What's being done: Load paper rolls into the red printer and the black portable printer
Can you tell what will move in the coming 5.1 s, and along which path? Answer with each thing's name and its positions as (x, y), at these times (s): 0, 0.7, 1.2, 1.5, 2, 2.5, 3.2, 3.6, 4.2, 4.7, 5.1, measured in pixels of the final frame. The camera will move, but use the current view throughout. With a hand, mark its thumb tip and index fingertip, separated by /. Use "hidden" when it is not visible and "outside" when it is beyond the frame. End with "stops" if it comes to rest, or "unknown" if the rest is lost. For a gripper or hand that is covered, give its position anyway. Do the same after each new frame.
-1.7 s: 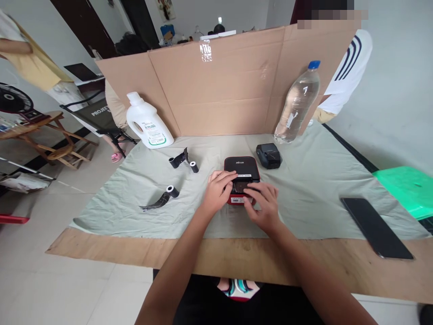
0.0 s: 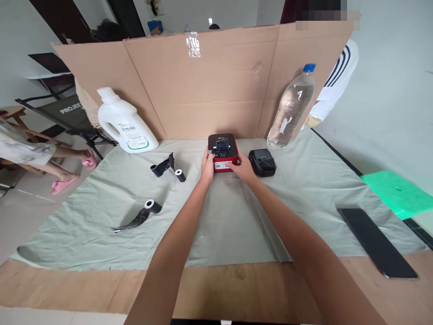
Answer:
black portable printer: (262, 162) (260, 164) (249, 201) stops
right hand: (226, 163)/(232, 145) (254, 174)/(272, 156) (244, 214)/(266, 186) stops

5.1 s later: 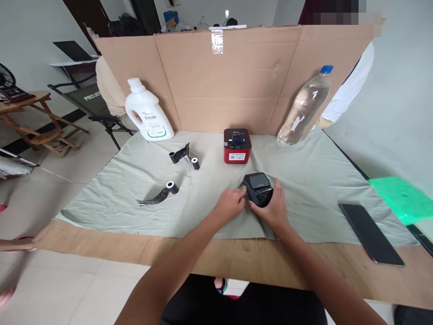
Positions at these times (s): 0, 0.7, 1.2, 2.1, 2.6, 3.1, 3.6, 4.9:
black paper roll with white core: (196, 163) (196, 163) (196, 163) (196, 163) (196, 163) (198, 156) (211, 147) (260, 174)
black paper roll with white core: hidden (258, 184) (234, 179) (195, 171) (188, 175) stops
left hand: (241, 198)/(246, 188) (238, 188)/(242, 170) (255, 186)/(254, 183) (197, 176)/(194, 171) (182, 177)/(183, 170) (200, 158)/(198, 154) (205, 142)/(205, 152) (267, 212)/(267, 197)
right hand: (251, 201)/(277, 178) (250, 201)/(276, 177) (249, 201)/(276, 177) (248, 201)/(278, 176) (249, 201)/(278, 176) (248, 201)/(277, 176) (249, 201)/(276, 176) (269, 177)/(262, 176)

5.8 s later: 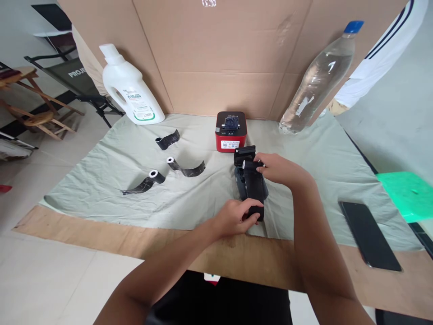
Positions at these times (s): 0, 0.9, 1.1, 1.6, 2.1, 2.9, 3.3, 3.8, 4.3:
black portable printer: (248, 180) (248, 180) (248, 180) (248, 180) (248, 180) (248, 180) (248, 182) (248, 181) (259, 151)
left hand: (258, 214)/(262, 209) (258, 216)/(263, 209) (259, 216)/(263, 209) (260, 222)/(263, 216) (260, 220)/(263, 217) (258, 216)/(264, 212) (258, 220)/(260, 217) (260, 223)/(268, 224) (268, 229)/(278, 213)
right hand: (261, 169)/(254, 167) (262, 170)/(255, 167) (262, 170)/(255, 167) (259, 168)/(250, 167) (252, 168)/(248, 167) (256, 169)/(250, 165) (250, 176)/(250, 171) (243, 178)/(245, 165) (250, 152)/(264, 139)

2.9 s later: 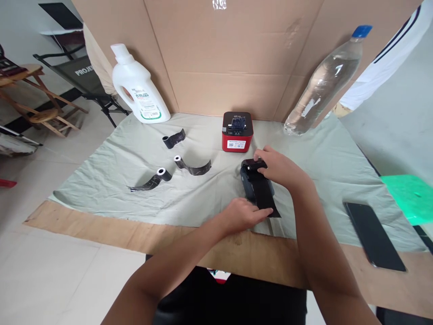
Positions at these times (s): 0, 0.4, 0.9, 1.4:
black portable printer: (254, 180) (255, 182) (254, 181) (265, 151)
left hand: (264, 215)/(269, 212) (264, 219)/(266, 216) (267, 221)/(274, 223) (274, 228)/(284, 212)
right hand: (263, 169)/(256, 165) (256, 176)/(256, 170) (249, 178)/(251, 165) (256, 153)/(270, 139)

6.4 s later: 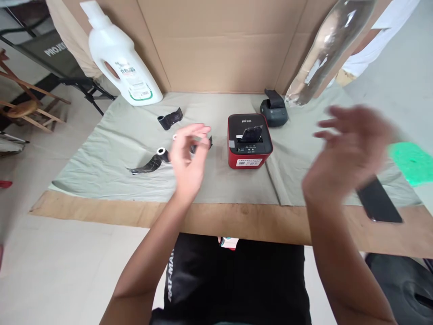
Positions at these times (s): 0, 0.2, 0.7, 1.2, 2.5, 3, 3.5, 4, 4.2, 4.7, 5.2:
black paper roll with white core: hidden hidden hidden hidden hidden (247, 129) (186, 116) (176, 144) (177, 150) stops
left hand: (198, 136)/(197, 125) (231, 140)/(228, 125) (231, 144)/(228, 126) (233, 141)/(231, 124) (234, 146)/(236, 133) stops
right hand: (301, 138)/(294, 122) (273, 134)/(275, 116) (267, 142)/(264, 126) (272, 142)/(272, 122) (252, 130)/(244, 136) (255, 129)/(250, 126) (177, 114)/(189, 120) (172, 145)/(177, 140) (174, 153)/(178, 148) (165, 150)/(160, 152) (157, 157)/(147, 155)

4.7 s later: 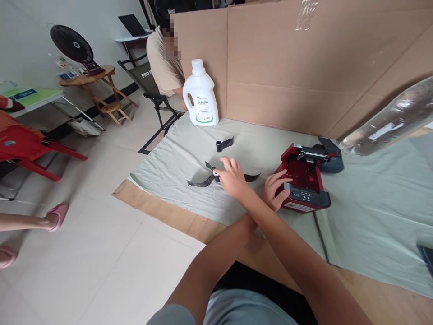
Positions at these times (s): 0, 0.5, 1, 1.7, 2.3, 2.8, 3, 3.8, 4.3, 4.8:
red printer with black lid: (302, 182) (305, 184) (307, 177) (304, 184) (306, 185) (307, 184) (310, 184) (304, 186) (307, 180) (282, 145)
black paper roll with white core: (216, 177) (217, 181) (311, 198) (297, 181) (305, 185) hidden hidden hidden hidden hidden
left hand: (289, 190)/(294, 182) (290, 191)/(294, 182) (298, 198)/(289, 174) (303, 204)/(308, 204) (311, 213)/(320, 214) (311, 217)/(317, 219) (300, 193)/(301, 182) (286, 182)/(282, 169) (288, 181)/(289, 169) (272, 142)/(274, 133)
right hand: (222, 175)/(216, 174) (220, 183)/(213, 179) (316, 197)/(295, 186) (299, 179)/(287, 173) (326, 169)/(324, 155) (323, 200)/(317, 182) (326, 201)/(319, 183) (323, 192)/(321, 178) (312, 197)/(320, 178) (286, 152)/(285, 142)

